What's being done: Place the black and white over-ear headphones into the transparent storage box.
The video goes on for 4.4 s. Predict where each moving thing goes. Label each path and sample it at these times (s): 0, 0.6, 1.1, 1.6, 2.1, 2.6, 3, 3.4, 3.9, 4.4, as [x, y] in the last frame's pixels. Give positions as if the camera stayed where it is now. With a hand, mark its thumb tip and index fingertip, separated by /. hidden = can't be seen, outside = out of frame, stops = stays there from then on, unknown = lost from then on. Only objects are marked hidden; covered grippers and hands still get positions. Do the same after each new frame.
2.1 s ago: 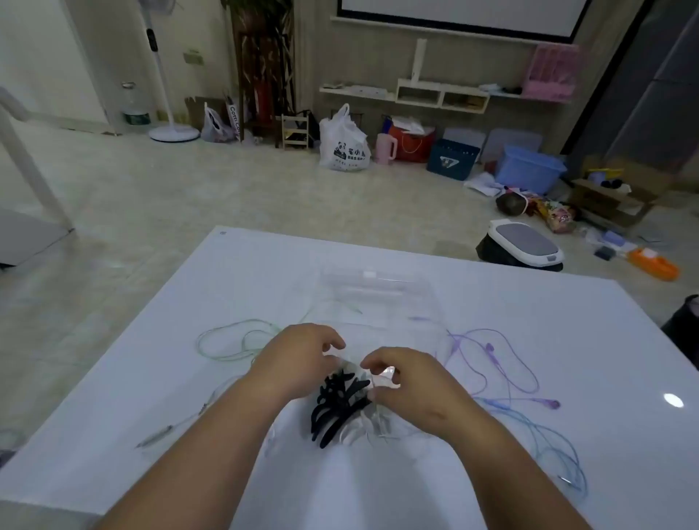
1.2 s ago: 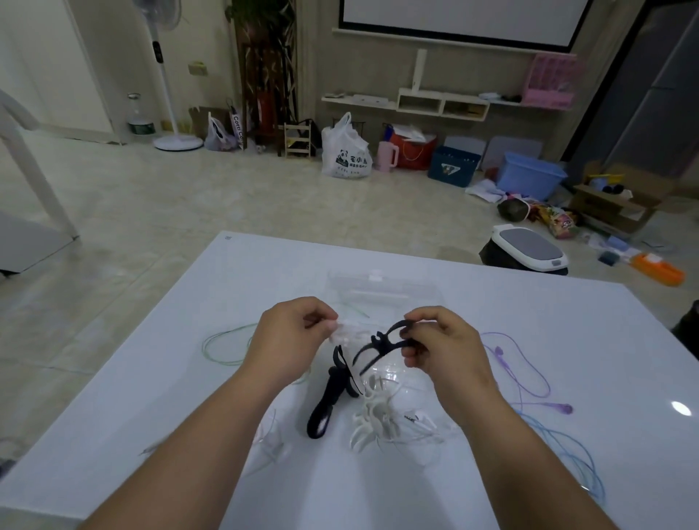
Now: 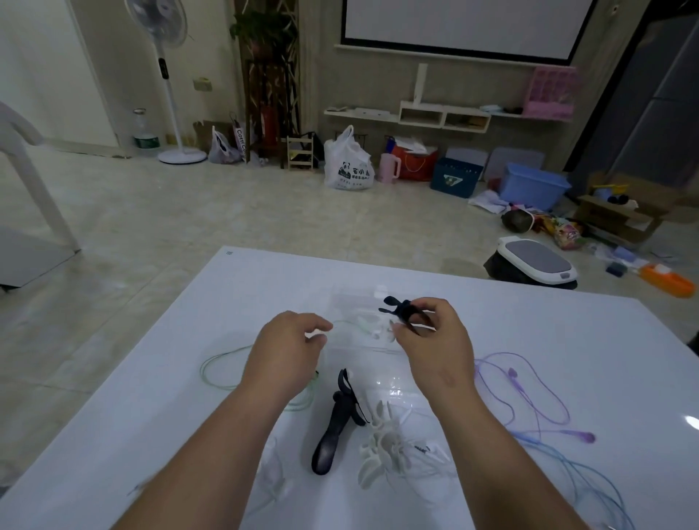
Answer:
black claw-shaped headphone piece, slim: [406, 313] [369, 354] [369, 374] stops
black claw-shaped headphone piece, glossy: [340, 420] [340, 420] [335, 426] [349, 398] [386, 312] [362, 347] [370, 354] stops
white claw-shaped headphone pieces: [382, 445] [382, 445] [382, 445] [382, 445] [382, 445] [382, 445] [382, 445] [370, 462] [391, 365] [356, 344]
left hand: [319, 328]/[330, 322] [322, 343]/[329, 338] [323, 345]/[329, 345] [323, 347]/[330, 346] [323, 346]/[332, 346] stops
right hand: [396, 320]/[408, 306] [382, 343]/[370, 340] [348, 426]/[322, 395] [362, 403]/[357, 396] [387, 328]/[390, 315] [400, 339]/[384, 334] [393, 430]/[352, 418] [369, 468]/[349, 434] [371, 374]/[370, 350] [375, 339]/[365, 305]

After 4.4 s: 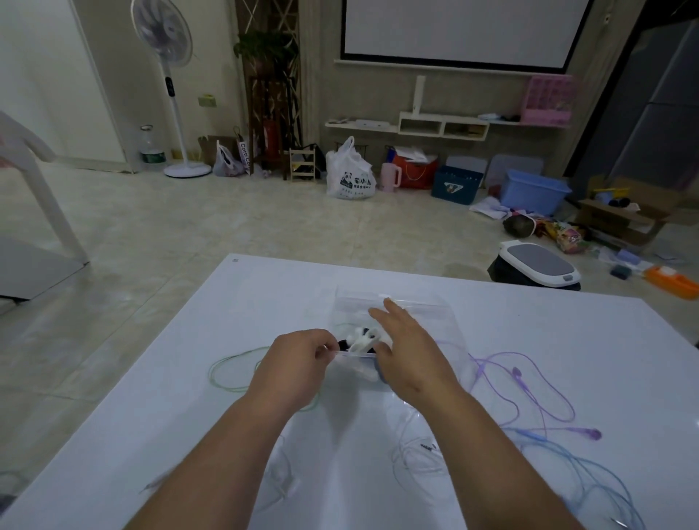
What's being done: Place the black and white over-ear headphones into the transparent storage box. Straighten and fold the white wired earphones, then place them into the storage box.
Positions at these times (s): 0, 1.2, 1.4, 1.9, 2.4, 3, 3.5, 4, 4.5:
white wired earphones: [421, 450] [425, 450] [436, 452] [426, 378] [401, 376] [397, 394] [399, 388] [393, 402] [406, 357]
left hand: [328, 346]/[340, 350] [398, 412]/[403, 416] [417, 445]/[408, 432] [397, 367]/[403, 378] [377, 342]/[371, 354] [378, 344]/[377, 352] [383, 365]/[393, 373] [364, 309]/[370, 325] [354, 364]/[353, 374]
right hand: [379, 338]/[369, 306] [444, 482]/[435, 450] [427, 411]/[434, 419] [426, 349]/[424, 364] [446, 335]/[442, 339] [436, 333]/[447, 360] [447, 333]/[446, 336] [426, 353]/[423, 357] [551, 289]/[532, 331]

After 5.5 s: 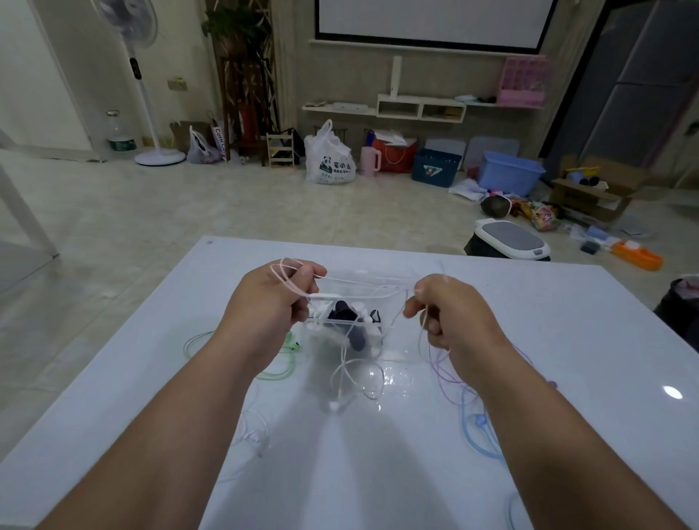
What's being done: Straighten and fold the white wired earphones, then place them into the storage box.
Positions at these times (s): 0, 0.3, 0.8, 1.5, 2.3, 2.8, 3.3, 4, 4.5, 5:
white wired earphones: [353, 322] [367, 274] [362, 292] [353, 345] [385, 364] [385, 341] [338, 319] [356, 315] [355, 272] [379, 301]
left hand: [307, 269]/[323, 278] [273, 254]/[287, 263] [272, 255]/[284, 258] [272, 257]/[288, 264] [312, 360]/[321, 360] [382, 319]/[381, 331] [286, 257]/[296, 263] [279, 253]/[288, 253] [265, 243]/[277, 244] [302, 313]/[314, 305]
right hand: [419, 300]/[414, 308] [469, 280]/[470, 282] [469, 268]/[462, 261] [459, 283]/[449, 286] [423, 289]/[421, 297] [393, 299]/[393, 308] [413, 304]/[403, 314] [371, 306]/[364, 336] [402, 262]/[399, 286] [413, 278]/[403, 295]

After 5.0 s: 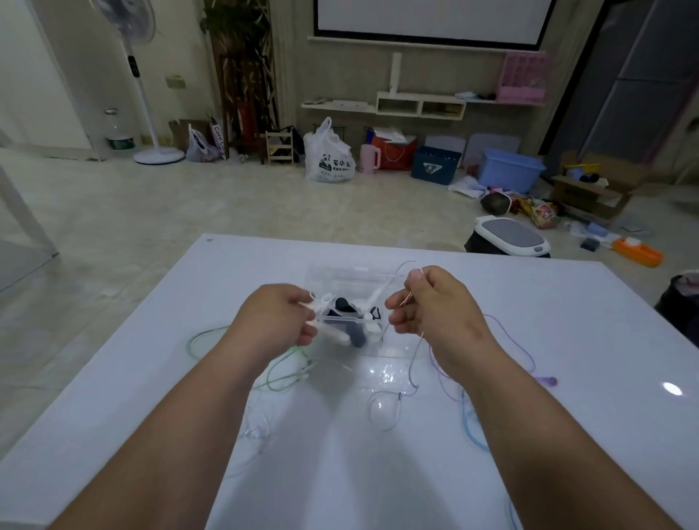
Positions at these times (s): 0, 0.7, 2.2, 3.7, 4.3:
white wired earphones: [379, 297] [385, 305] [375, 269] [347, 277] [354, 283]
left hand: [302, 309]/[315, 301] [363, 349]/[369, 340] [336, 304]/[338, 299] [280, 241]/[297, 254] [328, 311]/[331, 282]
right hand: [413, 274]/[403, 291] [408, 261]/[402, 280] [434, 245]/[415, 262] [396, 290]/[418, 327] [411, 281]/[403, 297]

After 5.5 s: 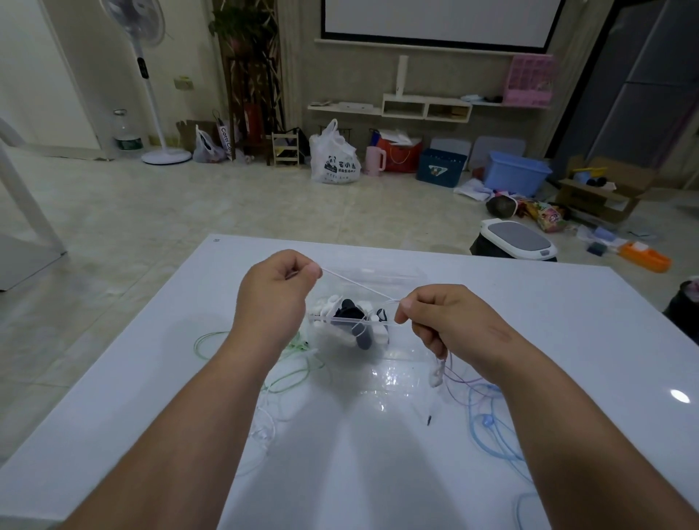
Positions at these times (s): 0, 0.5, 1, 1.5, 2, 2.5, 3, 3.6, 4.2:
white wired earphones: [366, 288] [353, 303] [380, 295] [401, 254] [367, 280] [355, 302] [345, 295] [332, 291] [345, 323]
left hand: [312, 264]/[318, 276] [258, 267]/[259, 277] [373, 328]/[375, 321] [327, 279]/[323, 290] [344, 297]/[346, 296] [328, 264]/[333, 275] [283, 244]/[296, 265] [241, 221]/[279, 214] [284, 237]/[305, 268]
right hand: [401, 301]/[398, 324] [417, 288]/[412, 318] [398, 273]/[396, 305] [500, 244]/[484, 263] [409, 296]/[400, 308] [360, 332]/[359, 340] [371, 336]/[368, 357] [369, 323]/[372, 354] [368, 310]/[366, 345]

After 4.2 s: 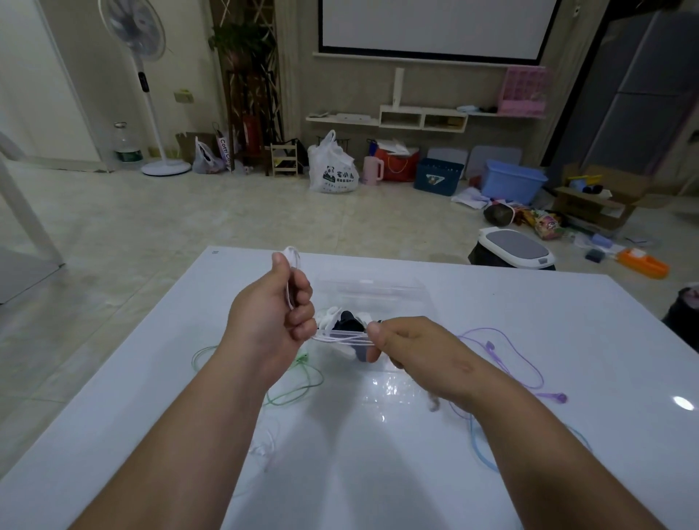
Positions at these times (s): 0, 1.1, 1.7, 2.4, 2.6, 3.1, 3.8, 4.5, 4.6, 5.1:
white wired earphones: [344, 338] [370, 344] [382, 319] [371, 333] [370, 333] [369, 333] [359, 348] [371, 370] [371, 370] [375, 409]
left hand: [282, 251]/[304, 282] [357, 291]/[341, 331] [353, 318]/[354, 307] [344, 310]/[348, 305] [342, 308]/[346, 303] [344, 311]/[348, 307] [325, 318]/[343, 318] [370, 357]/[396, 357] [367, 355]/[394, 355] [356, 382]/[378, 388]
right hand: [367, 324]/[365, 360] [374, 308]/[371, 318] [412, 266]/[420, 315] [389, 316]/[378, 340] [385, 314]/[378, 356] [386, 318]/[383, 356] [369, 343]/[358, 374] [373, 386]/[378, 403] [370, 381]/[367, 407] [382, 406]/[389, 439]

